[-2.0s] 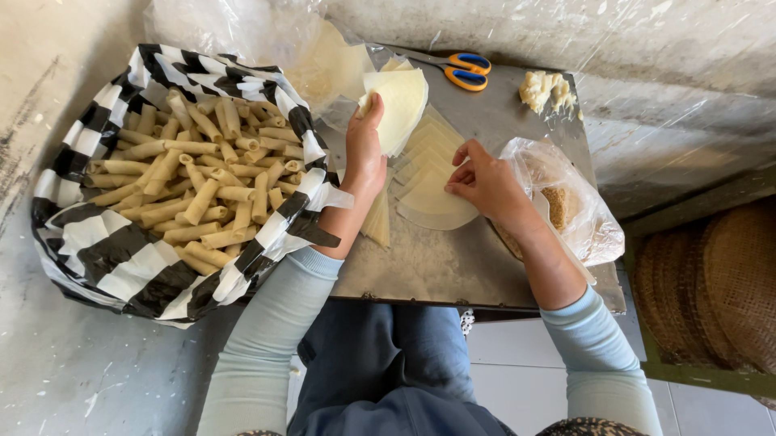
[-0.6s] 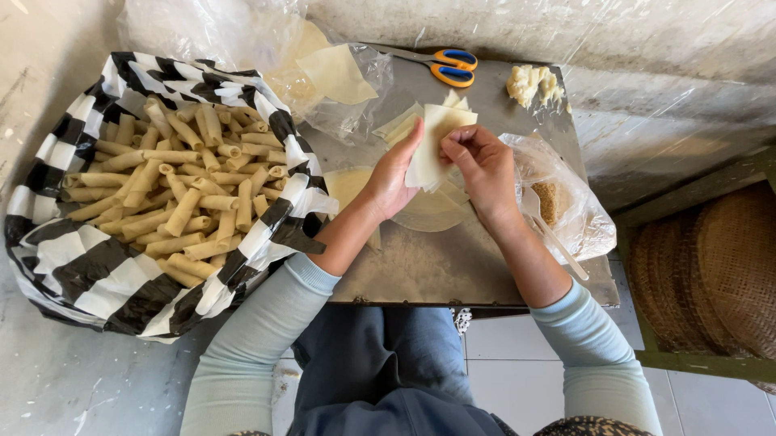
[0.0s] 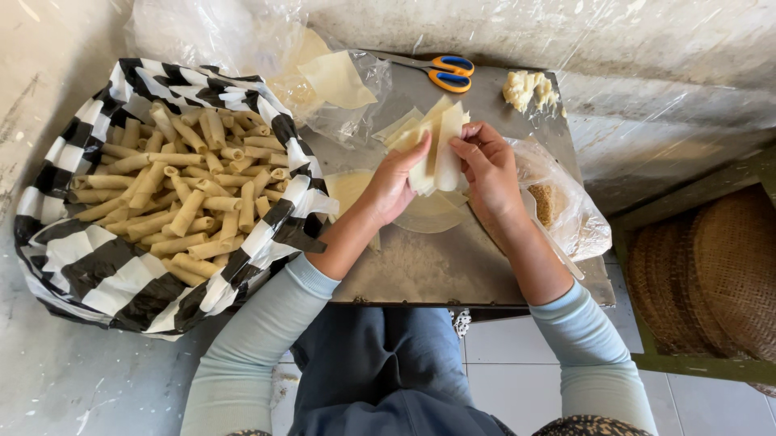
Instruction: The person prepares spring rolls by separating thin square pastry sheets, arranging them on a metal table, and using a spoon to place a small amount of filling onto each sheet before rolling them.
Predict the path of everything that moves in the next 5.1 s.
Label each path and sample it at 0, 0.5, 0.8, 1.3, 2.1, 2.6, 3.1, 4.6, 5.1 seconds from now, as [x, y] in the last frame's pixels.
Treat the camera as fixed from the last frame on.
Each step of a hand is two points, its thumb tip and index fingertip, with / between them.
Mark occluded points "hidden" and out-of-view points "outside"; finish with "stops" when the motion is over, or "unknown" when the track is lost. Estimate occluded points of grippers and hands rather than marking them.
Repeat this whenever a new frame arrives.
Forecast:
stack of thin pastry sheets: [427, 145] [381, 114] [380, 112] [401, 117] [437, 144] [436, 146] [435, 147] [397, 128] [408, 135]
thin pastry sheet: [450, 148] [416, 210] [422, 211] [430, 217] [430, 217] [430, 217] [430, 217] hidden hidden
left hand: [418, 130]/[447, 137] [356, 97]/[367, 92] [353, 96]/[364, 91] [378, 101]/[401, 99] [418, 126]/[446, 131] [426, 132]/[450, 143] [426, 133]/[446, 148] [386, 110]/[400, 115] [383, 106]/[415, 115]
right hand: [454, 141]/[454, 136] [421, 203]/[425, 196] [432, 205]/[441, 190] [437, 172]/[446, 157] [435, 160]/[433, 147] [436, 161]/[435, 152] [439, 162]/[433, 152] [428, 221]/[438, 202] [422, 197]/[432, 176]

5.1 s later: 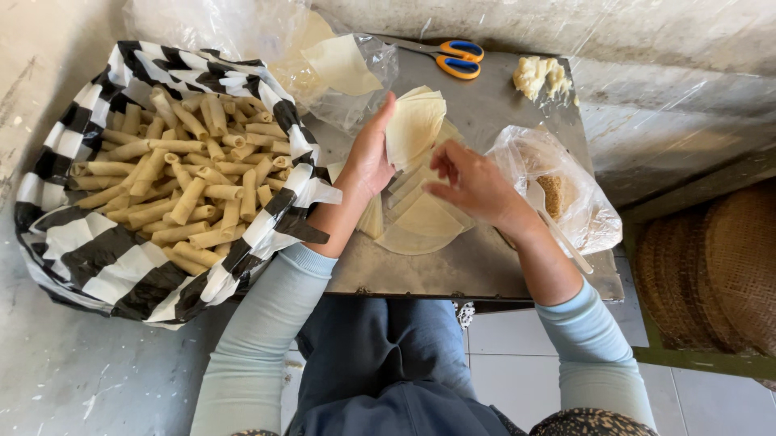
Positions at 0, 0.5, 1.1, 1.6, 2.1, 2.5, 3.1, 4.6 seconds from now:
stack of thin pastry sheets: [413, 125] [446, 133] [444, 131] [427, 119] [413, 126] [410, 132] [394, 114] [433, 123]
pale pastry sheet: hidden hidden hidden [492, 134] [414, 59] [336, 67] stops
thin pastry sheet: hidden hidden hidden hidden hidden hidden [423, 148] [420, 242]
left hand: [388, 94]/[421, 104] [414, 104]/[463, 125] [416, 110]/[455, 125] [401, 102]/[435, 101] [371, 85]/[426, 87] [380, 97]/[416, 94] [360, 90]/[396, 71] [371, 105]/[440, 96]
right hand: [428, 189]/[438, 167] [437, 149]/[443, 140] [446, 142]/[449, 137] [515, 116]/[499, 106] [435, 57]/[428, 39] [385, 54]/[393, 30] [427, 133]/[422, 130] [405, 156]/[421, 145]

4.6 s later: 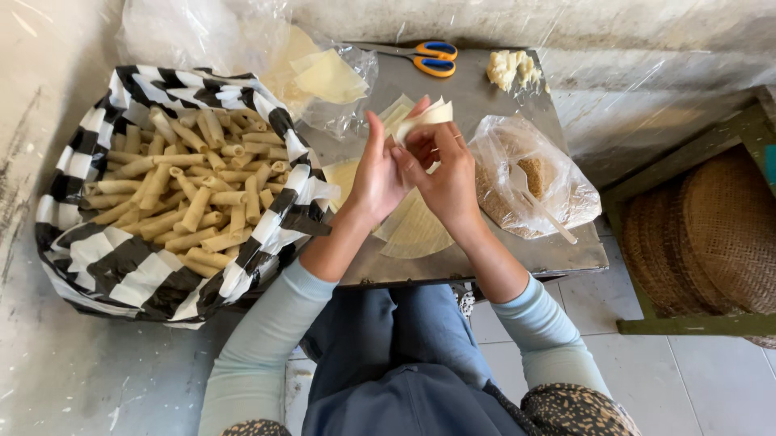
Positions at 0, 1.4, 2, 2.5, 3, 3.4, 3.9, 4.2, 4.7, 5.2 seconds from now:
stack of thin pastry sheets: [422, 121] [361, 254] [313, 294] [321, 301] [327, 305] [388, 298] [421, 261] stops
thin pastry sheet: hidden hidden [375, 267] [406, 245] [413, 242] [413, 242] hidden hidden hidden hidden
left hand: [365, 109]/[426, 97] [352, 265]/[363, 223] [304, 290]/[305, 282] [316, 295]/[318, 289] [331, 300]/[313, 296] [369, 324]/[365, 288] [402, 271]/[384, 249] [402, 260]/[389, 243] stops
right hand: [399, 153]/[413, 142] [376, 246]/[371, 243] [387, 250]/[384, 238] [423, 232]/[435, 202] [432, 248]/[439, 230] [402, 306]/[386, 287] [444, 258]/[449, 233] [444, 254]/[458, 223] stops

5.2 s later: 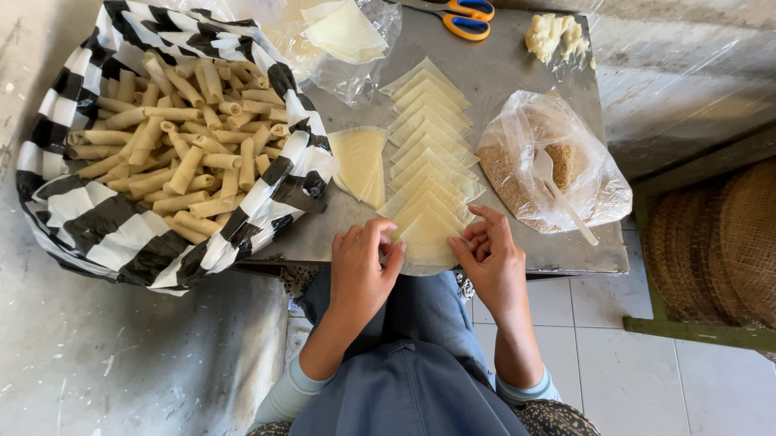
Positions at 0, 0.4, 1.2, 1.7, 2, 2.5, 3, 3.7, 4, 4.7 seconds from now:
left hand: [402, 244]/[392, 226] [402, 245]/[392, 224] [300, 291]/[288, 279] [309, 268]/[308, 268] [300, 234]/[299, 234] [296, 273]/[297, 275] [291, 286]/[292, 287] [292, 277]/[293, 279] [293, 260]/[293, 261] [295, 254]/[294, 255]
right hand: [452, 240]/[474, 206] [451, 242]/[473, 207] [472, 277]/[465, 271] [449, 264]/[436, 267] [438, 262]/[427, 264] [430, 262]/[423, 263] [430, 268]/[426, 268] [542, 301]/[548, 298] [629, 291]/[641, 292] [642, 262]/[647, 258]

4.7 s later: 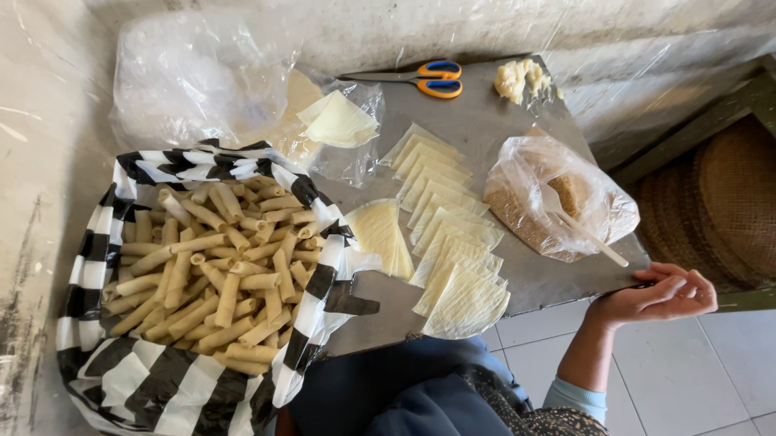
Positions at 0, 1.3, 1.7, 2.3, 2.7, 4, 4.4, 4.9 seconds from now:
dab of pale paste: hidden hidden hidden [537, 75] [549, 69] [475, 266] stops
left hand: [320, 335]/[319, 336] [368, 335]/[363, 331] [364, 307]/[354, 296] [362, 311]/[349, 302] [363, 309]/[352, 299] [474, 308]/[465, 287] stops
right hand: [688, 279]/[691, 273] [611, 90]/[601, 78] [576, 106]/[536, 100] [578, 91]/[535, 77] [587, 89]/[551, 65] [504, 253]/[475, 265] [521, 284]/[474, 259] [527, 278]/[479, 254]

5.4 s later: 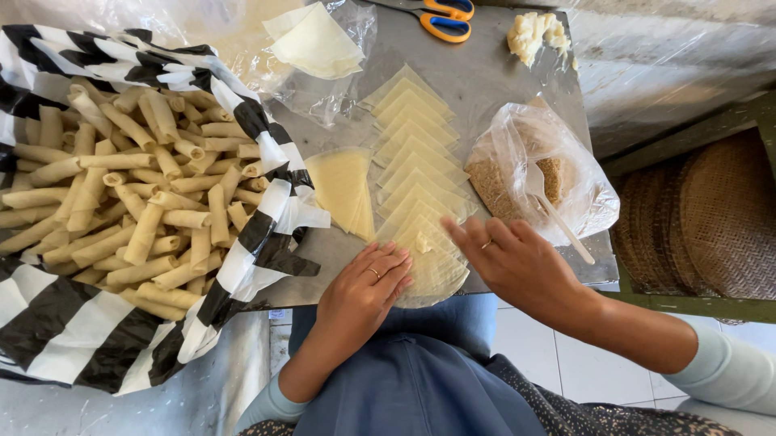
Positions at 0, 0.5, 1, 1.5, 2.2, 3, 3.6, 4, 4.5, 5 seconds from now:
dab of pale paste: [423, 243] [417, 245] [413, 221] [414, 210] [418, 195] hidden hidden hidden hidden hidden
left hand: [408, 278]/[407, 260] [407, 279]/[408, 257] [406, 281]/[406, 259] [406, 263]/[406, 228] [410, 260]/[403, 221] stops
right hand: [487, 254]/[449, 217] [471, 246]/[418, 242] [474, 219]/[412, 217] [473, 211]/[414, 204] [475, 206]/[416, 190] [467, 267]/[419, 246] [486, 254]/[445, 226] [463, 230]/[413, 221] [468, 205]/[416, 191] [506, 191]/[462, 176]

